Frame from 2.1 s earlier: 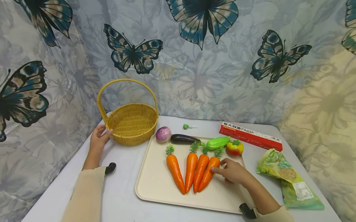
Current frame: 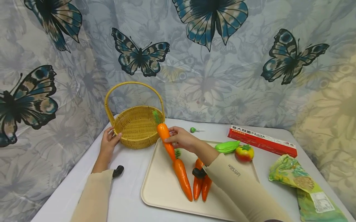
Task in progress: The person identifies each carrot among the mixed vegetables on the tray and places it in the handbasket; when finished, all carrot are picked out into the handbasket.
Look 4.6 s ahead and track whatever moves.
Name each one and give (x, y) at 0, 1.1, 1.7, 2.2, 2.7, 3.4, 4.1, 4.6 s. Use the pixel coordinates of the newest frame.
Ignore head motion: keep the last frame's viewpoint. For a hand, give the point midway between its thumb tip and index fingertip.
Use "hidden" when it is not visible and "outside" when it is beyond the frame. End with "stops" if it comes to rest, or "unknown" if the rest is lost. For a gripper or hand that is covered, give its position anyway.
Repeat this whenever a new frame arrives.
orange carrot with green top: (166, 140) (136, 124) (134, 127) (136, 131) stops
right hand: (169, 137) (140, 124) (140, 128) (142, 126) (173, 135) (211, 152) (218, 170) (215, 170)

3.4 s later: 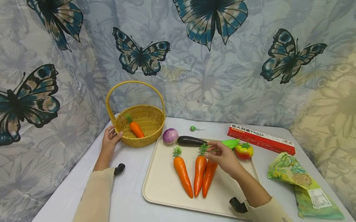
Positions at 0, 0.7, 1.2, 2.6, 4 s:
orange carrot with green top: (209, 176) (210, 175) (211, 176) (189, 145) (150, 115)
right hand: (211, 150) (218, 168) (216, 168) (194, 139) (154, 111)

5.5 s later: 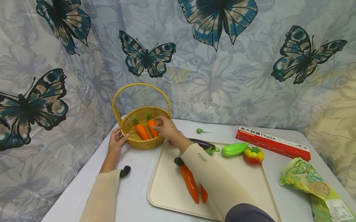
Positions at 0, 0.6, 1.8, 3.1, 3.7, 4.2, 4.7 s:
orange carrot with green top: (204, 193) (204, 193) (204, 193) (207, 181) (202, 163) (191, 154) (173, 139)
right hand: (159, 124) (188, 133) (217, 158) (212, 169) (207, 154) (195, 146) (176, 132)

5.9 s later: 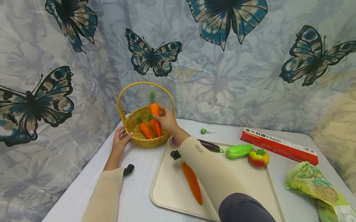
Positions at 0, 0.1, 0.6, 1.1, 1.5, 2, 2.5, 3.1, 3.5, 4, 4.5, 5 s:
orange carrot with green top: (156, 117) (155, 117) (152, 123) (150, 128) stops
orange carrot with green top: (192, 181) (192, 181) (192, 181) (192, 181) (192, 181) (192, 181) (192, 181) (192, 181) (192, 182) (189, 182) (181, 159) (173, 135)
right hand: (160, 111) (159, 111) (156, 118) (161, 117) (172, 119) (184, 133) (196, 147) (197, 164) (195, 171) (191, 173) (184, 151) (175, 128)

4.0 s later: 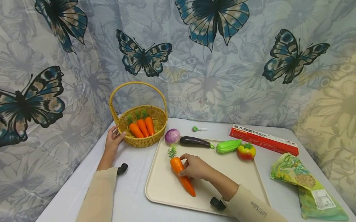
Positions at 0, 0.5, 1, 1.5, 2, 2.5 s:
orange carrot with green top: (182, 175) (174, 154) (165, 132) (154, 115) (154, 118) (156, 122)
right hand: (184, 169) (177, 147) (168, 127) (158, 110) (160, 114) (163, 116)

